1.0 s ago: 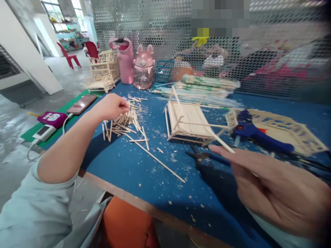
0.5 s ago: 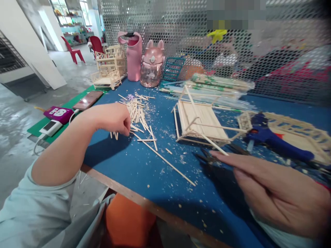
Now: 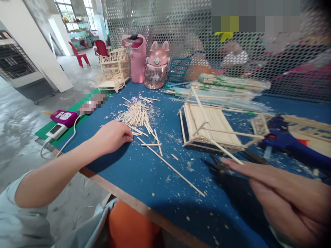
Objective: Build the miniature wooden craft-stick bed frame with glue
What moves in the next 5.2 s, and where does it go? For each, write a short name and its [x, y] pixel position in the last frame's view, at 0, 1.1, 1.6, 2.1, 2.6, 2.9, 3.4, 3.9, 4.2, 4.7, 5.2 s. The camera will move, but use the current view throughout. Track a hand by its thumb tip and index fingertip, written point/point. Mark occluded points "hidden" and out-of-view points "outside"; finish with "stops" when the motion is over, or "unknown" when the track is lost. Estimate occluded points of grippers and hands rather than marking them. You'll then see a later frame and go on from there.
medium-length wooden stick: [227, 152] [228, 158] [233, 174] hidden [293, 153] [292, 169] [249, 173] [250, 168] stops
tiny wooden stick piece: hidden hidden hidden hidden hidden hidden [210, 180] [224, 188] [229, 192] [227, 163] [206, 138]
left hand: [130, 138]/[129, 141] [138, 132]/[139, 136] [142, 131]/[137, 138] [186, 167]/[201, 172] [209, 181]/[223, 188] [208, 181]/[219, 185] [216, 184]/[206, 168] [230, 190]/[200, 175] [242, 195]/[204, 177] [208, 158]/[194, 150] [197, 142]/[198, 131]
right hand: [246, 181]/[228, 162] [251, 194]/[230, 170] [256, 199]/[237, 193] unknown

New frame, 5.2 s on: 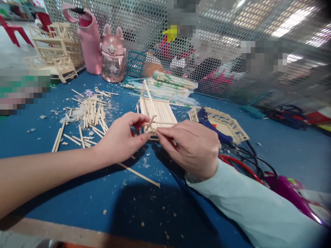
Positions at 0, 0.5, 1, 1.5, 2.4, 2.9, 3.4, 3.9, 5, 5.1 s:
miniature wooden stick bed frame: [158, 115] [157, 115] [157, 114] [161, 118] [161, 117] [162, 119] [163, 120] [170, 115] [160, 118] [160, 118]
left hand: [149, 135]/[150, 123] [148, 136]/[152, 128] [147, 136]/[151, 129] [156, 134]/[151, 128] [152, 136]/[148, 122] [134, 141]/[141, 121] [142, 137]/[147, 126] [153, 134]/[154, 120] [151, 145]/[159, 134] [151, 145]/[158, 133]
right hand: [159, 132]/[155, 133] [158, 133]/[154, 133] [163, 134]/[155, 129] [189, 121]/[181, 118] [194, 120]/[188, 115] [189, 146]/[192, 151] [191, 157]/[189, 159] [206, 140]/[193, 137] [179, 136]/[156, 130] [180, 136]/[158, 130]

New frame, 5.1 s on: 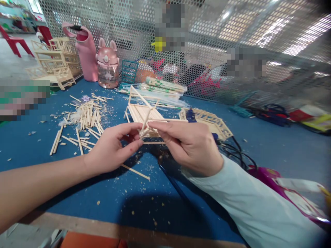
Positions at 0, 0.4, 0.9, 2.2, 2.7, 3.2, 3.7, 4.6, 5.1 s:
miniature wooden stick bed frame: [147, 117] [152, 119] [146, 118] [139, 121] [141, 120] [146, 117] [152, 119] stops
medium-length wooden stick: [177, 147] [177, 147] hidden hidden [159, 147] [170, 134] [171, 142] stops
left hand: [141, 141]/[147, 130] [140, 135]/[141, 123] [144, 141]/[148, 129] [130, 131]/[133, 133] [127, 126]/[131, 128] [133, 124]/[137, 117] [80, 117]/[78, 118] [113, 129]/[115, 125] [96, 113]/[104, 109]
right hand: [163, 132]/[145, 127] [191, 109]/[186, 111] [160, 133]/[161, 128] [218, 124]/[211, 121] [169, 143]/[154, 143] [174, 139]/[165, 139] [168, 126]/[165, 113] [173, 120]/[167, 118] [172, 119]/[166, 116]

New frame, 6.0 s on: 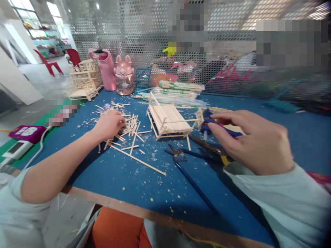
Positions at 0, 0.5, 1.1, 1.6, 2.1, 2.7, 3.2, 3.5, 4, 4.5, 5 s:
medium-length wooden stick: [188, 143] [188, 143] [188, 143] [188, 143] [188, 143] [188, 143] [188, 143] [188, 143] [187, 134] [185, 135] [191, 146]
blue-handled cutting pliers: [176, 154] [176, 154] [176, 154] [177, 158] [292, 106] [197, 135] [184, 153] [179, 160] [176, 161] stops
left hand: [123, 122]/[124, 123] [164, 140]/[151, 138] [150, 140]/[143, 143] [148, 139]/[141, 140] [144, 134]/[140, 138] [177, 168]/[164, 185] [152, 146]/[145, 143] [154, 131]/[146, 135] [155, 123]/[150, 127] [155, 126]/[151, 129] [129, 127]/[131, 126]
right hand: [211, 122]/[210, 118] [197, 141]/[199, 145] [185, 169]/[207, 174] [189, 179]/[208, 185] [317, 121]/[271, 137] [205, 184]/[189, 156] unknown

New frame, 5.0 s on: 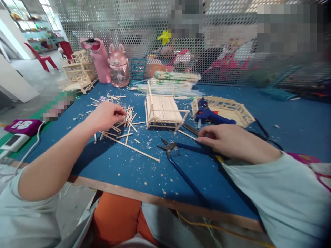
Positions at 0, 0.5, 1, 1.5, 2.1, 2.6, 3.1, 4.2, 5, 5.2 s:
blue-handled cutting pliers: [170, 148] [170, 148] [170, 148] [170, 148] [170, 148] [170, 148] [170, 148] [170, 148] [221, 121] [202, 129]
short wooden stick: hidden hidden hidden hidden hidden hidden hidden hidden [153, 119] [160, 134]
left hand: [125, 118]/[127, 117] [104, 113]/[104, 114] [95, 119]/[89, 121] [119, 125]/[117, 124] [127, 127]/[132, 128] [117, 105]/[119, 107] [124, 111]/[126, 113] [122, 105]/[123, 107] [156, 122]/[150, 125] [171, 144]/[160, 147]
right hand: [197, 137]/[200, 142] [190, 136]/[196, 144] [186, 133]/[190, 140] [185, 133]/[189, 140] [186, 130]/[189, 138] [187, 129]/[188, 137] [185, 132]/[186, 139] [185, 171]/[192, 157] [231, 158]/[221, 169] [204, 157]/[201, 161]

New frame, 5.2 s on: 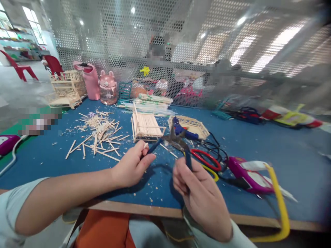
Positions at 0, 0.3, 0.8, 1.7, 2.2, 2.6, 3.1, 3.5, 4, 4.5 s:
blue-handled cutting pliers: [174, 141] [181, 150] [166, 146] [154, 153] [152, 151] [158, 147] [153, 156] [157, 146] [152, 156] [155, 156]
short wooden stick: [146, 146] [148, 150] [147, 142] [146, 147] [142, 149] [145, 153] [141, 147] [137, 142] [144, 148] [146, 149]
left hand: [154, 153]/[146, 157] [155, 158]/[155, 160] [148, 146]/[151, 149] [151, 151]/[143, 167] [147, 148]/[140, 165] [148, 151]/[139, 163] [132, 130]/[129, 142] [142, 146]/[144, 153] [148, 156]/[137, 170] [150, 156]/[145, 169]
right hand: [176, 161]/[176, 165] [159, 189]/[148, 151] [176, 164]/[160, 139] [162, 167]/[150, 148] [161, 163]/[153, 145] [168, 165]/[154, 164] [170, 165]/[157, 141] [170, 165]/[155, 142] [166, 169]/[148, 148] [167, 169]/[148, 150]

